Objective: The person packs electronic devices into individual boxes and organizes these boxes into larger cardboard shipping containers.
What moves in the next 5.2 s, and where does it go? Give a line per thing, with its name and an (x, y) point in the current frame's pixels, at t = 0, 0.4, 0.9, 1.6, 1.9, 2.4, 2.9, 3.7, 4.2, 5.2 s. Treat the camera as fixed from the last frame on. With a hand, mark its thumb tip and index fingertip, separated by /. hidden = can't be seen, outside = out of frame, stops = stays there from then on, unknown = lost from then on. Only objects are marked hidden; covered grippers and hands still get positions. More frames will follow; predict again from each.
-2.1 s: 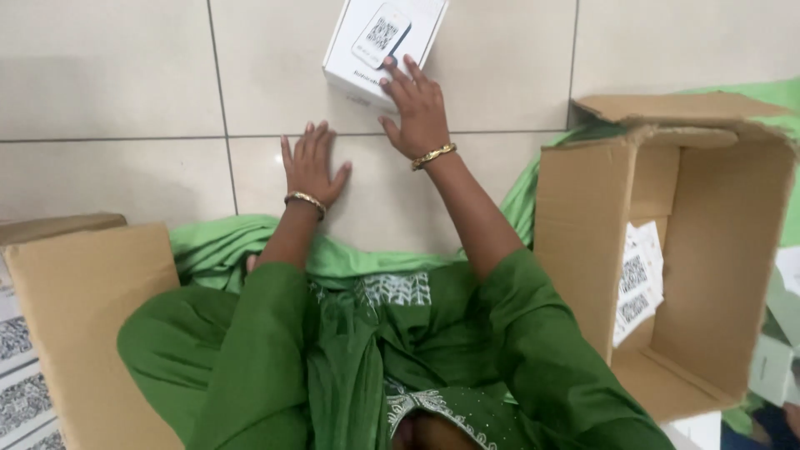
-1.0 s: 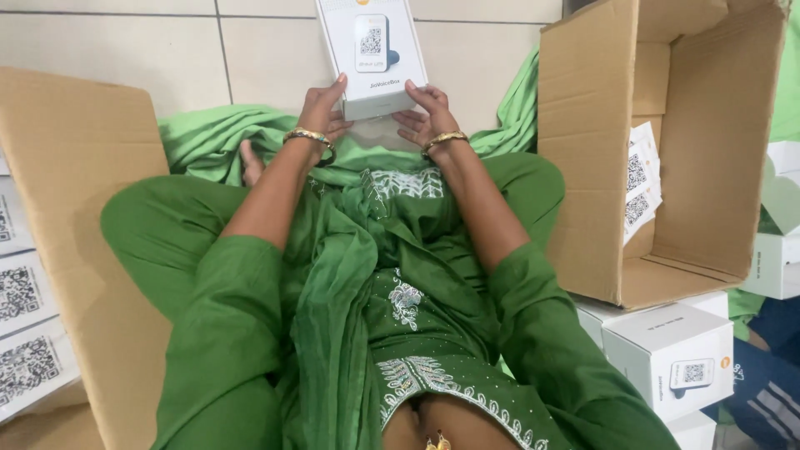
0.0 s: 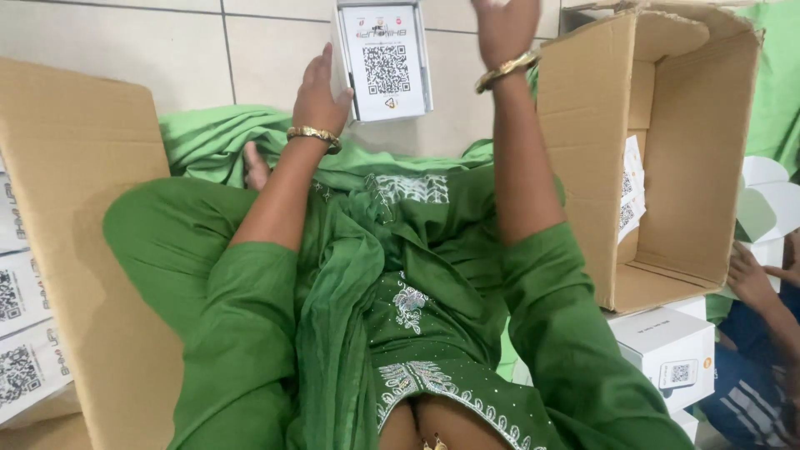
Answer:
white JioVoiceBox carton: (385, 60) (401, 86) (401, 86) (401, 86) (415, 109) (417, 105) (401, 66) stops
QR code cards: (385, 63) (392, 87) (636, 130) (644, 199) stops
white QR speaker device: hidden hidden (453, 95) (453, 95) (439, 121) (417, 117) (326, 182) outside outside hidden
left hand: (350, 91)/(327, 43) (365, 117)/(339, 70) (607, 150)/(609, 95) (439, 133)/(443, 91) (387, 171)/(368, 101) (396, 174)/(377, 93) (372, 156)/(270, 47) outside (23, 233)/outside (53, 281)/outside

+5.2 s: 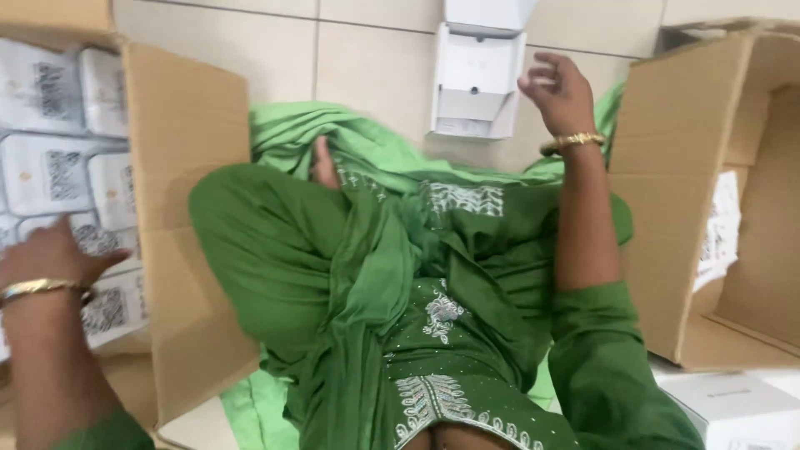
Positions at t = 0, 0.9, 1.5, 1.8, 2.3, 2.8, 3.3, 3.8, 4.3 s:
white JioVoiceBox carton: (478, 77) (458, 88) (448, 102) (436, 109) (420, 103) (419, 101) (421, 107) (420, 99) (418, 70)
left hand: (134, 244)/(77, 214) (440, 99)/outside (416, 95)/(428, 36) (396, 101)/(419, 49) (340, 70)/(337, 72) (396, 127)/(368, 132) (401, 147)/(384, 123) (398, 136)/(372, 84) (374, 99)/(394, 44)
right hand: (519, 82)/(533, 60) (510, 94)/(516, 44) (525, 85)/(532, 46) (491, 93)/(496, 82) (478, 79)/(496, 60) (441, 141)/(453, 120) (448, 164)/(462, 119) (449, 151)/(463, 106) (442, 122)/(471, 56)

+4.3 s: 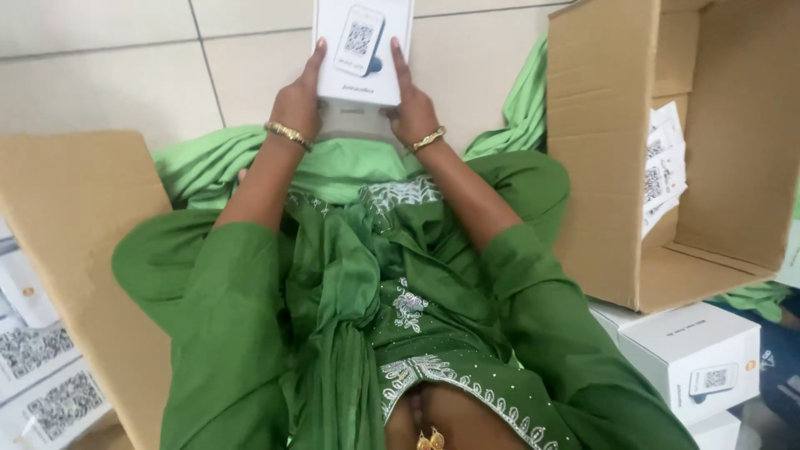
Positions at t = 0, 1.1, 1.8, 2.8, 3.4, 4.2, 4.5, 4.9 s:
white JioVoiceBox carton: (361, 60) (767, 371) hidden hidden hidden hidden hidden hidden
white JioVoiceBox carton: hidden hidden outside outside (390, 50) (390, 63) (397, 43) (390, 53)
left hand: (311, 98)/(319, 38) (628, 331)/(711, 326) (370, 66)/(368, 40) (356, 76)/(349, 54) (366, 70)/(343, 74) (375, 100)/(368, 136) (336, 61)/(354, 110) (364, 79)/(337, 32)
right hand: (388, 114)/(401, 42) (695, 395)/outside outside (413, 16)/outside (431, 79)/(432, 79) (405, 135)/(446, 72) (459, 68)/(447, 51) outside/(511, 2)

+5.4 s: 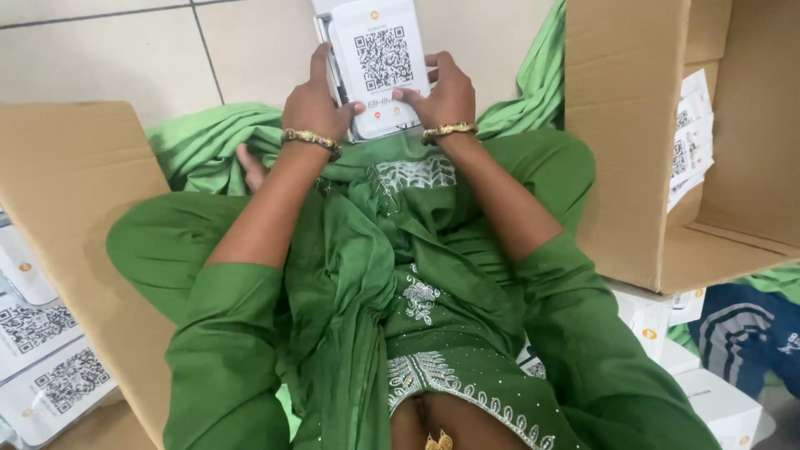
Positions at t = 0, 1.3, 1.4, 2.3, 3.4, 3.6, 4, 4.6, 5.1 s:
white JioVoiceBox carton: (369, 69) (369, 69) (369, 69) (389, 97) (384, 11) stops
QR code cards: (381, 65) (694, 171) stops
white QR speaker device: hidden (486, 100) (486, 100) (395, 105) (354, 148) (298, 167) outside (67, 275) (69, 252)
left hand: (360, 111)/(322, 46) (543, 127)/(566, 70) (465, 121)/(469, 70) (383, 162)/(332, 84) (356, 71)/(330, 36) (314, 90)/(306, 63) outside (110, 269)/(70, 277) (120, 246)/(100, 248)
right hand: (395, 100)/(427, 65) (701, 130)/(741, 119) (660, 116)/(697, 98) (390, 63)/(418, 43) (390, 101)/(389, 80) (343, 96)/(341, 91) outside (27, 235)/outside (31, 252)/outside

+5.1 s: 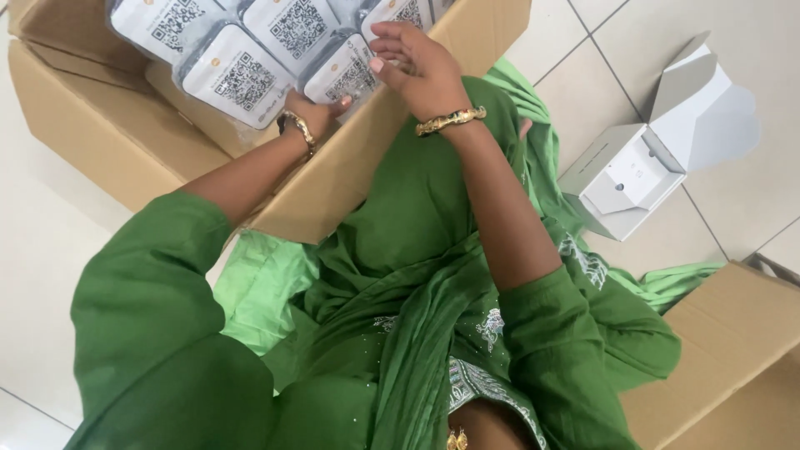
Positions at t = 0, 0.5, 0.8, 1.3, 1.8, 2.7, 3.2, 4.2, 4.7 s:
white JioVoiceBox carton: (631, 175) (631, 175) (631, 175) (604, 223) (633, 227) (632, 221) (612, 209) (635, 210) (661, 213)
white QR speaker device: (344, 75) (342, 95) hidden hidden hidden hidden hidden hidden hidden
left hand: (347, 101)/(325, 82) (336, 132)/(294, 86) (376, 84)/(385, 34) (652, 161)/(646, 113) (627, 217)/(682, 154) (592, 183)/(664, 165) (581, 187)/(610, 144) (555, 209)/(627, 158) (576, 195)/(654, 173)
right hand: (376, 65)/(376, 27) (649, 148)/(659, 131) (777, 223)/(749, 218) (742, 229)/(697, 201) (673, 261)/(711, 224) (658, 246)/(698, 221) (614, 233)/(662, 216) (592, 245)/(686, 215) (604, 245)/(696, 228)

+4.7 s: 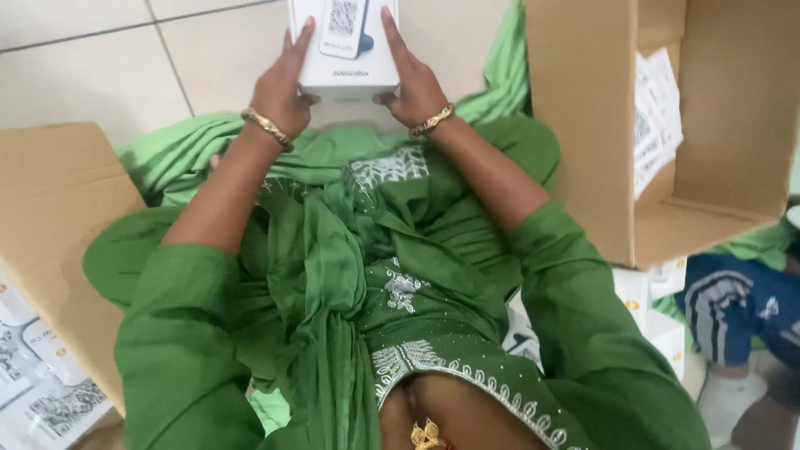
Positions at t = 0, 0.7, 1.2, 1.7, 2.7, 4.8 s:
white JioVoiceBox carton: (346, 53) outside (762, 404) (777, 351) stops
white JioVoiceBox carton: hidden (640, 412) (640, 412) (584, 318) (723, 289) (524, 150)
left hand: (314, 103)/(311, 25) (709, 369)/(797, 382) (635, 368)/(700, 389) (544, 320)/(584, 233) (666, 229)/(642, 228) (551, 148)/(545, 136)
right hand: (384, 106)/(393, 18) outside (689, 399)/(727, 414) (546, 389)/(549, 353) (590, 316)/(642, 321) unknown

